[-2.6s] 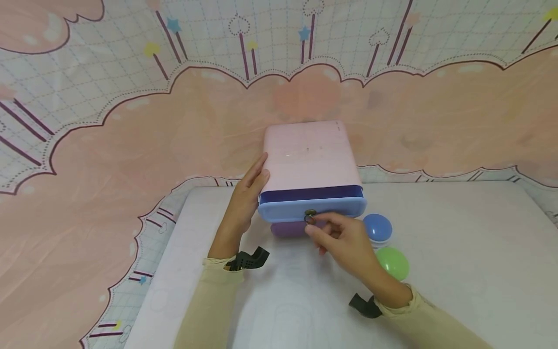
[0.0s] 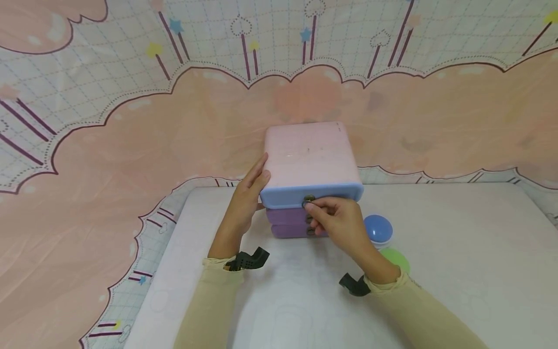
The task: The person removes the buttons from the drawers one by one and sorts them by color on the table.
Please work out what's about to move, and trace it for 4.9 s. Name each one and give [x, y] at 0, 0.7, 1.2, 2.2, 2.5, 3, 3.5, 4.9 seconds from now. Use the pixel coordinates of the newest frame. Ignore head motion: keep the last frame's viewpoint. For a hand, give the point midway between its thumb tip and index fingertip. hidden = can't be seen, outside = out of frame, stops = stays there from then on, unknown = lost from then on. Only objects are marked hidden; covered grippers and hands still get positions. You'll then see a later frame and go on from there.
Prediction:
purple drawer: [301, 216] [301, 216] [311, 215] [311, 218] [312, 223] [312, 231] [312, 236] [312, 239]
right hand: [300, 209] [305, 223] [306, 227] [304, 236] [305, 243] [306, 253] [308, 262] [322, 255]

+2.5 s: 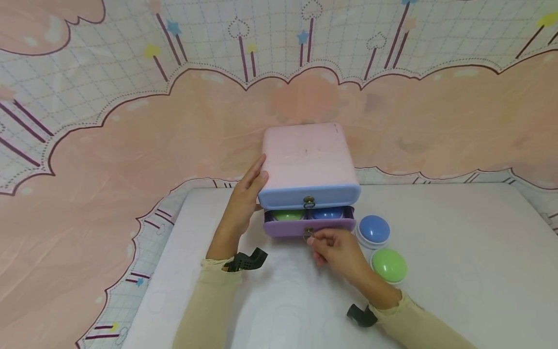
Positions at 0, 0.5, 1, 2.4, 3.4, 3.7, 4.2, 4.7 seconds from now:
purple drawer: [310, 224] [309, 232] [310, 236] stops
blue dome button: [327, 214] [327, 214] [327, 214] [327, 214] [327, 214] [325, 228] stops
right hand: [303, 243] [304, 254] [306, 263] [319, 256] [316, 225] [314, 228] stops

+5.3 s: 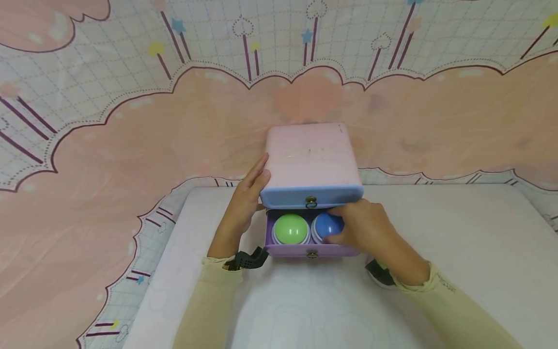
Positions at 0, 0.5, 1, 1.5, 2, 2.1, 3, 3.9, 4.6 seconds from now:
blue dome button: [330, 229] [331, 231] [333, 228] [338, 226] [357, 225] [363, 225] [410, 218] [417, 221] [412, 226]
right hand: [320, 227] [321, 229] [325, 228] [329, 223] [346, 220] [351, 220] [400, 215] [407, 218] [400, 222]

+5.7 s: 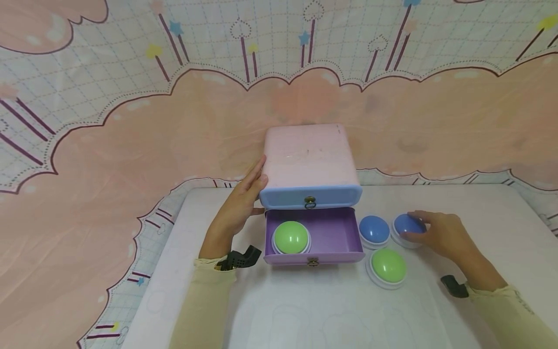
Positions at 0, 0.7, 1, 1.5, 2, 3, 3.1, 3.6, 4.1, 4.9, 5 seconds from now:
green dome button: [291, 238] [291, 238] [291, 238] [291, 238] [291, 238] [291, 238] [292, 237] [293, 237] [301, 234] [316, 231] [318, 230]
right hand: [398, 225] [375, 219] [357, 219] [326, 227] [296, 233] [280, 237] [280, 236] [282, 236] [288, 233] [303, 230] [305, 229]

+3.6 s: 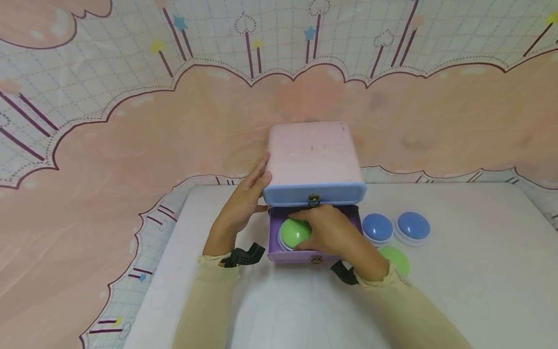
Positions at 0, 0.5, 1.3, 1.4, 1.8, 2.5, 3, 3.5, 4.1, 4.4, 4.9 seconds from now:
green dome button: [296, 235] [305, 232] [320, 229] [322, 228] [331, 227] [351, 224] [378, 224] [408, 228] [424, 241] [430, 248] [435, 257]
right hand: [285, 234] [292, 231] [307, 228] [309, 227] [317, 225] [340, 220] [368, 221] [396, 226] [413, 240] [419, 246] [424, 255]

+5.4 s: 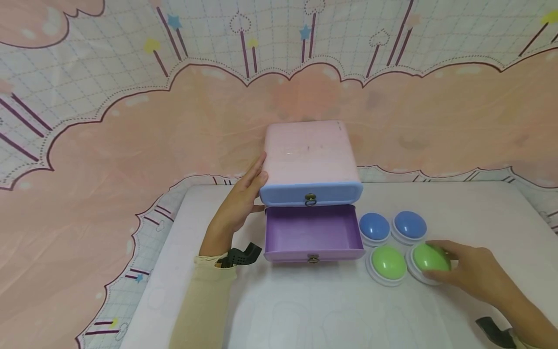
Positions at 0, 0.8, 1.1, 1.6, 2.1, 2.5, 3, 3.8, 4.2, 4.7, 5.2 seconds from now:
purple drawer: [313, 240] [313, 240] [313, 240] [313, 240] [313, 240] [313, 240] [313, 240] [310, 229] [309, 222] stops
right hand: [419, 259] [417, 258] [419, 255] [388, 243] [350, 251] [344, 255] [344, 254] [339, 236] [336, 227] [336, 219] [337, 215]

